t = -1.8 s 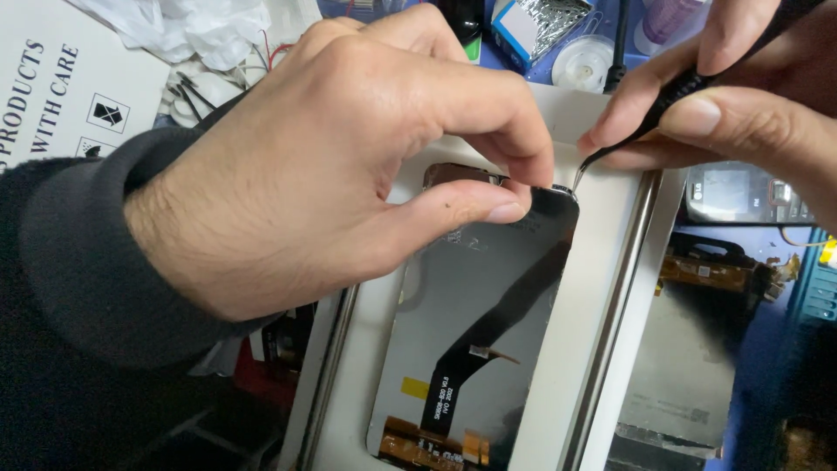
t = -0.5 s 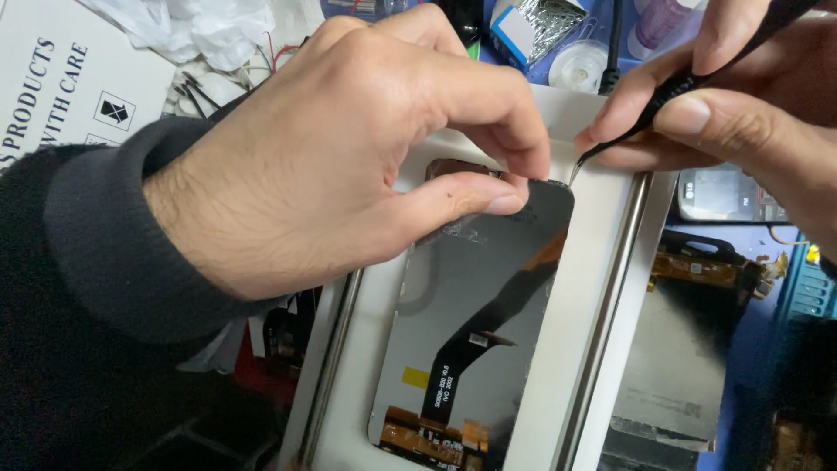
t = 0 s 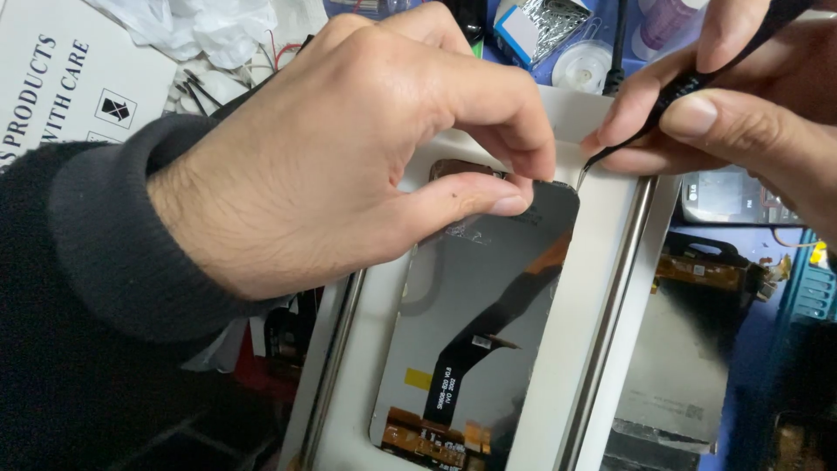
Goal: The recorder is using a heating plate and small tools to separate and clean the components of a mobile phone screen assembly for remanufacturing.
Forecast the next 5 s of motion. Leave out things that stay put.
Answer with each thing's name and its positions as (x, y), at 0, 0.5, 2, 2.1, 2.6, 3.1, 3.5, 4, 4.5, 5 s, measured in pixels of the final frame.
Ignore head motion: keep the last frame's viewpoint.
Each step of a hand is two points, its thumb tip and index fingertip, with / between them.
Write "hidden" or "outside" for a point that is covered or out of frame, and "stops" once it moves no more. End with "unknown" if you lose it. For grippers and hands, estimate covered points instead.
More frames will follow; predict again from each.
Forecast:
black curved tweezers: (688, 82) (690, 81) (705, 96) (704, 96) (716, 102) (728, 136) (762, 203) (832, 192) outside (732, 125)
left hand: (517, 200)/(531, 167) (518, 196)/(530, 166) (516, 198)/(528, 161) (516, 197)/(527, 161) (517, 198)/(528, 162) (515, 198)/(522, 163) (513, 184)/(520, 150) (544, 315)/(586, 257) outside/(183, 445) (286, 285)/(323, 187)
right hand: (670, 97)/(653, 92) (671, 96)/(649, 99) (689, 99)/(667, 114) (690, 99)/(677, 101) (699, 95)/(690, 108) (729, 105)/(695, 140) (805, 167)/(765, 191) outside/(800, 166) (824, 154)/(782, 108) (708, 144)/(728, 106)

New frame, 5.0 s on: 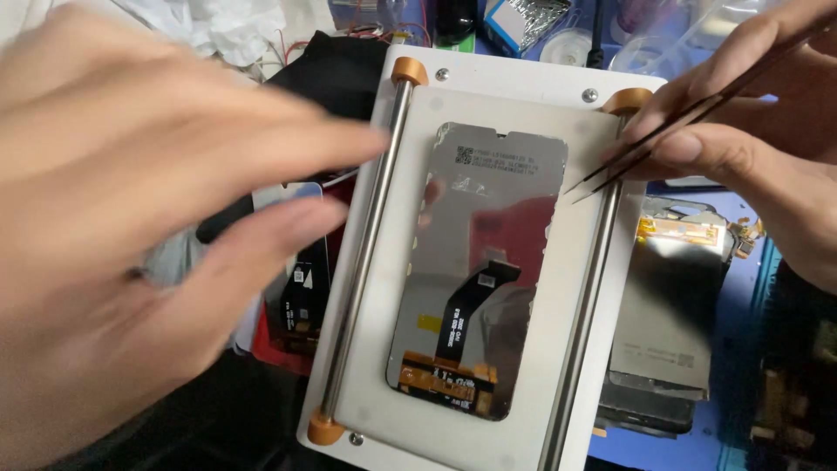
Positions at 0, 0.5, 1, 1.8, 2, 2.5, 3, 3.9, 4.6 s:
black curved tweezers: (693, 113) (689, 120) (680, 131) (679, 134) (680, 138) (685, 134) (681, 135) (680, 130) (679, 128)
left hand: (316, 254)/(350, 166) (537, 187)/(567, 145) (523, 180)/(562, 142) (515, 160)/(561, 133) (514, 160)/(563, 131) (511, 159)/(551, 126) (506, 160)/(550, 129) (508, 164)/(550, 139) (505, 162)/(542, 137)
right hand: (674, 130)/(689, 96) (665, 145)/(692, 101) (654, 154)/(676, 117) (663, 151)/(688, 106) (658, 156)/(683, 116) (675, 134)/(643, 125) (668, 135)/(644, 124) (673, 130)/(642, 130) (668, 124)/(652, 111)

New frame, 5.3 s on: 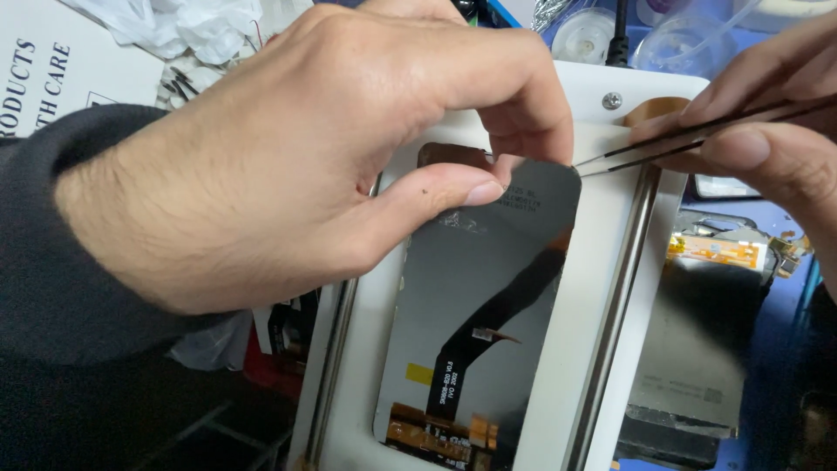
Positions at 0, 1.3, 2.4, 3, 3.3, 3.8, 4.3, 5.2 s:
left hand: (504, 195)/(543, 159) (499, 188)/(536, 154) (494, 209)/(536, 170) (485, 211)/(536, 168) (485, 209)/(535, 166) (493, 209)/(524, 160) stops
right hand: (715, 118)/(692, 107) (700, 132)/(676, 112) (710, 134)/(694, 111) (716, 129)/(699, 105) (734, 127)/(733, 97) (712, 134)/(710, 111) (705, 135)/(704, 127) (709, 132)/(701, 130)

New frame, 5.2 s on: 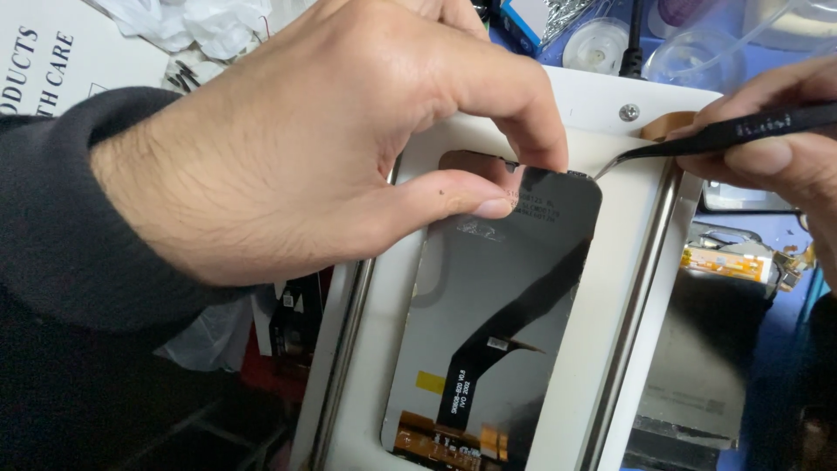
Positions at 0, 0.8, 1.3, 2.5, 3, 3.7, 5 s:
right hand: (718, 141)/(709, 139) (724, 137)/(715, 133) (724, 139)/(715, 134) (721, 136)/(716, 134) (721, 138)/(716, 127) (718, 141)/(712, 135) (735, 143)/(719, 139)

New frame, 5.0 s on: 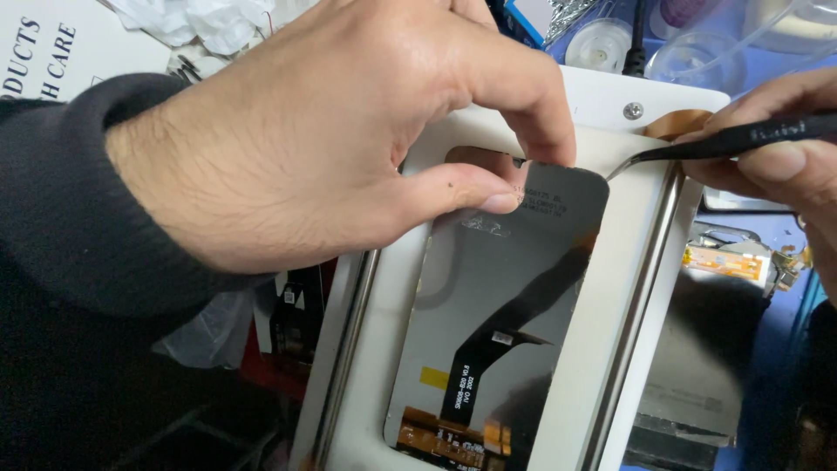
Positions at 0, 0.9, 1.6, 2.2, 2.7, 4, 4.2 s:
black curved tweezers: (749, 136) (743, 146) (740, 144) (749, 143) (745, 135) (759, 146) (760, 166)
right hand: (737, 146)/(721, 143) (723, 156)/(708, 155) (721, 159)/(700, 163) (733, 160)/(702, 162) (740, 141)/(720, 136) (735, 166)/(714, 164) (735, 182)/(714, 159)

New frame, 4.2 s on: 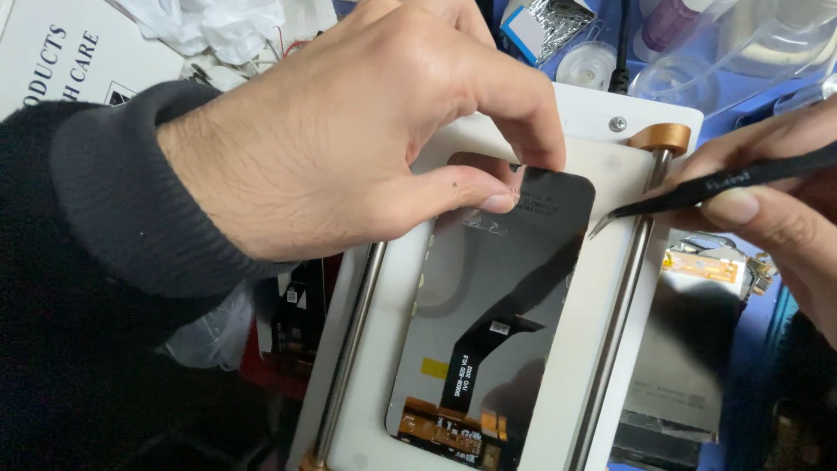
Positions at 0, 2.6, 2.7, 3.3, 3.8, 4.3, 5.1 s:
black curved tweezers: (732, 179) outside outside (820, 247) (759, 139) (719, 163) (722, 186)
left hand: (511, 212)/(544, 166) outside unknown
right hand: (711, 193)/(692, 172) outside/(784, 229) outside/(786, 269) (834, 221)/(801, 171) (764, 142)/(700, 142) (729, 149)/(690, 142) (733, 175)/(711, 161)

